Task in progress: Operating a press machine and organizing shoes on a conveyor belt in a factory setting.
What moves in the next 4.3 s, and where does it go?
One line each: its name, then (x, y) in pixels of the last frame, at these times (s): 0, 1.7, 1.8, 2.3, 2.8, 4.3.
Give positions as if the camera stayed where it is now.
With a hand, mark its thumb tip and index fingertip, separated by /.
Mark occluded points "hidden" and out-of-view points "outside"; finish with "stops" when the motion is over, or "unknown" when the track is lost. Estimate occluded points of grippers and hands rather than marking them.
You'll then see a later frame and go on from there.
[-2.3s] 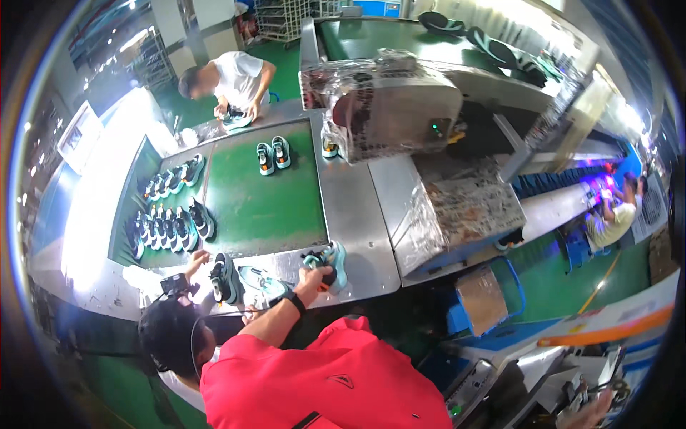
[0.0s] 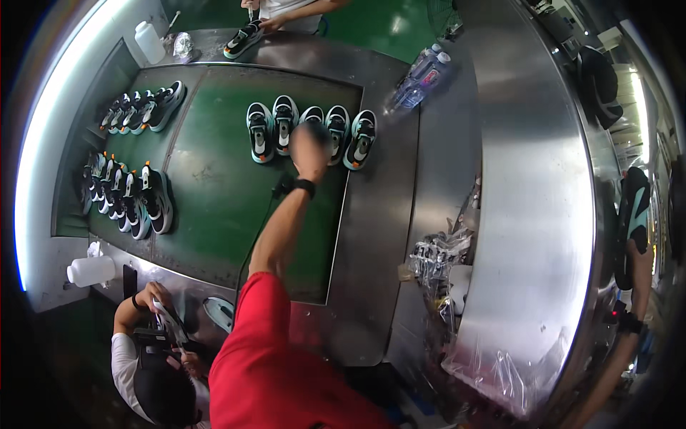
black and mint sneaker: (311, 129) hidden hidden hidden hidden (341, 141)
black and mint sneaker: (635, 220) outside outside outside outside hidden
left hand: (319, 145)/(304, 124) outside outside outside outside outside/(370, 427)
right hand: (629, 241)/(631, 241) outside outside outside outside outside

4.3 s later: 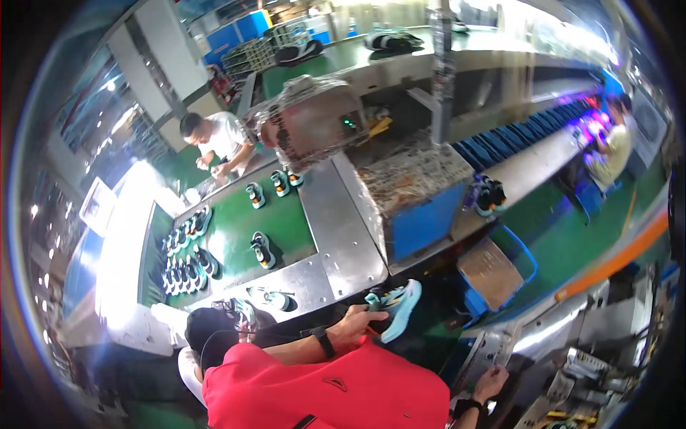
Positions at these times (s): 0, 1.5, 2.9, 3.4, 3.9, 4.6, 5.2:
black and mint sneaker: (394, 309) (268, 247) hidden hidden hidden (253, 248) (253, 248)
black and mint sneaker: hidden (428, 43) outside outside outside outside hidden
black and mint sneaker: hidden hidden outside outside (551, 413) (452, 344) (303, 262)
left hand: (385, 313)/(385, 314) (277, 265)/(265, 258) outside outside (521, 402)/(527, 395) (433, 348)/(437, 343) (312, 270)/(308, 272)
right hand: (496, 366)/(499, 364) (430, 34)/(418, 24) outside unknown

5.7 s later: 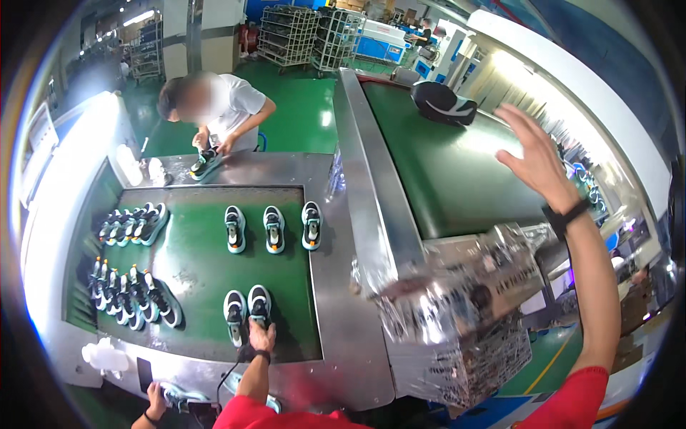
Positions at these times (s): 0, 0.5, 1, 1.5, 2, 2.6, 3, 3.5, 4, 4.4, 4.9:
black and mint sneaker: (259, 308) (257, 312) (255, 308) hidden hidden hidden hidden hidden (244, 294) stops
black and mint sneaker: (443, 103) (445, 109) (486, 126) (543, 409) outside hidden hidden outside hidden hidden hidden
black and mint sneaker: hidden hidden hidden hidden hidden hidden hidden outside outside (348, 400) (291, 254)
left hand: (272, 326)/(252, 316) (268, 329)/(253, 318) (268, 328)/(251, 316) (517, 395)/(522, 412) outside outside outside outside outside (339, 392)/(336, 391) (288, 258)/(281, 257)
right hand: (507, 152)/(505, 115) (431, 102)/(446, 94) (513, 129)/(517, 120) (597, 378)/(593, 368) unknown

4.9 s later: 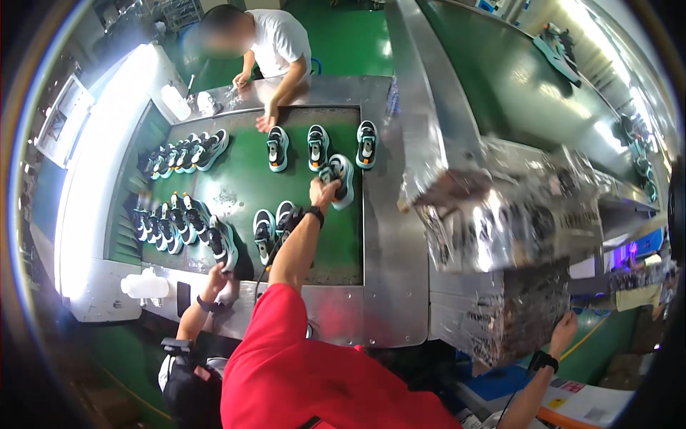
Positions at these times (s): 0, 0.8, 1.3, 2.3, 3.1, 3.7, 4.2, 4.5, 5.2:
black and mint sneaker: (338, 180) (336, 163) stops
left hand: (335, 185)/(327, 184) (432, 314)/(433, 312) (512, 361)/(520, 338) unknown
right hand: (567, 313)/(569, 312) (561, 290)/(558, 290) (557, 289)/(561, 280) (559, 289)/(563, 282) (561, 289)/(563, 284) (560, 290)/(564, 284) (560, 290)/(563, 284) (561, 291)/(562, 290) (563, 290)/(561, 294)

